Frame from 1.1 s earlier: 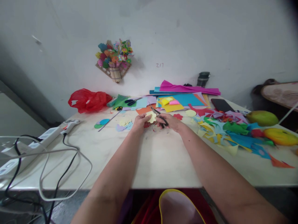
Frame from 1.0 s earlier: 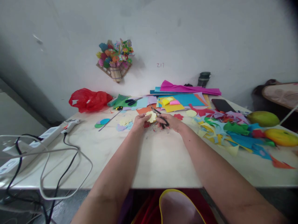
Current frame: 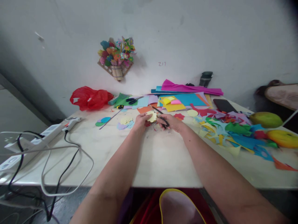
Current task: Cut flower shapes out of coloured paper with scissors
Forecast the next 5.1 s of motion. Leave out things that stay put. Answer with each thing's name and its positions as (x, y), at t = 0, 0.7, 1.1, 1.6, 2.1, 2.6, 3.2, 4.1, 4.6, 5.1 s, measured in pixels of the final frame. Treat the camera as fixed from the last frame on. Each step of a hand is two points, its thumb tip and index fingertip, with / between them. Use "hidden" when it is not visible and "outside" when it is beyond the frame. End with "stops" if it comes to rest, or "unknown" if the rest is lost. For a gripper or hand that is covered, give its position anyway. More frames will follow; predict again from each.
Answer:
pale yellow paper flower: (152, 117) (156, 121) (158, 122) (155, 118) (158, 122) (153, 115) (147, 112) (151, 117) stops
black-handled scissors: (160, 118) (165, 111) (164, 112) (165, 112) (164, 112) (164, 114) (168, 120) (166, 125) stops
left hand: (154, 114)/(150, 116) (158, 119)/(153, 120) (160, 121)/(155, 122) (157, 117)/(152, 119) (160, 123)/(156, 122) (156, 117)/(154, 116) (149, 111)/(146, 113) (151, 116)/(149, 117) (152, 118)/(150, 118) (153, 118)/(150, 119)
right hand: (154, 120)/(160, 122) (158, 116)/(161, 111) (158, 118)/(160, 113) (159, 117)/(161, 113) (159, 118)/(159, 113) (157, 118)/(160, 115) (165, 125)/(168, 125) (165, 132)/(167, 130) stops

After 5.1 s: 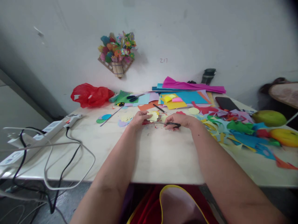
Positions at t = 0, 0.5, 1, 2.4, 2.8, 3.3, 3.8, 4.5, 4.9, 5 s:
pale yellow paper flower: (153, 116) (153, 116) (153, 116) (152, 114) (152, 114) (152, 114) (152, 113) (148, 108) stops
black-handled scissors: (167, 124) (167, 123) (167, 123) (166, 121) (166, 121) (166, 121) (166, 120) (165, 118) (162, 117) (161, 116)
left hand: (154, 115)/(150, 116) (153, 115)/(150, 116) (153, 115)/(150, 116) (151, 113)/(148, 114) (151, 113)/(149, 114) (151, 113)/(148, 114) (151, 112)/(148, 114) (147, 107)/(146, 110) stops
right hand: (164, 131)/(166, 128) (164, 130)/(166, 128) (164, 130)/(165, 128) (163, 127)/(165, 126) (163, 127)/(165, 126) (162, 127)/(165, 125) (162, 127)/(165, 125) (160, 123)/(163, 121) (157, 123)/(160, 120) (157, 123)/(160, 120)

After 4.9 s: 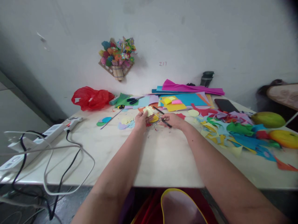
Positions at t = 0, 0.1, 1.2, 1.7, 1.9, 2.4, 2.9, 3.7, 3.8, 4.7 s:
pale yellow paper flower: (149, 111) (149, 111) (150, 112) (150, 112) (150, 112) (154, 112) (157, 115) (152, 115) stops
black-handled scissors: (162, 119) (162, 119) (161, 119) (161, 118) (161, 117) (166, 111) (166, 110) (162, 117) stops
left hand: (149, 109)/(147, 113) (149, 109)/(146, 113) (150, 112)/(149, 113) (151, 112)/(149, 113) (150, 113)/(148, 113) (155, 113)/(153, 114) (158, 116)/(157, 115) (154, 112)/(152, 113) stops
right hand: (158, 125)/(160, 122) (157, 125)/(160, 122) (156, 124)/(160, 120) (157, 122)/(160, 120) (157, 122)/(160, 119) (159, 114)/(162, 112) (160, 113)/(163, 111) (156, 119)/(160, 120) stops

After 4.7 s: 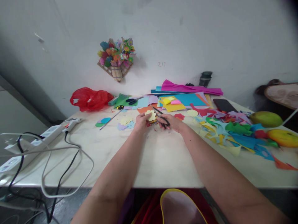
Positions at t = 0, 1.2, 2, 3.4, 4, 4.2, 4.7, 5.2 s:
right hand: (154, 120)/(159, 122) (155, 121)/(160, 122) (155, 121)/(159, 122) (156, 118)/(159, 116) (156, 119)/(159, 122) stops

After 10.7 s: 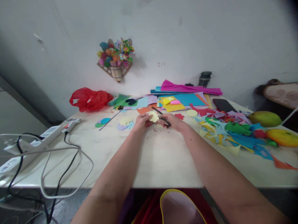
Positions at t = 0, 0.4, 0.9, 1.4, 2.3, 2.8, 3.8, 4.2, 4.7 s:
black-handled scissors: (162, 119) (162, 119) (162, 119) (162, 119) (162, 119) (162, 119) (162, 119) (162, 119) (165, 114)
right hand: (155, 123)/(159, 122) (155, 123)/(158, 122) (155, 122)/(158, 122) (155, 123)/(158, 122) (156, 121)/(159, 123) (155, 122)/(159, 123) (155, 122)/(159, 122) (155, 122)/(159, 122) (158, 118)/(161, 114)

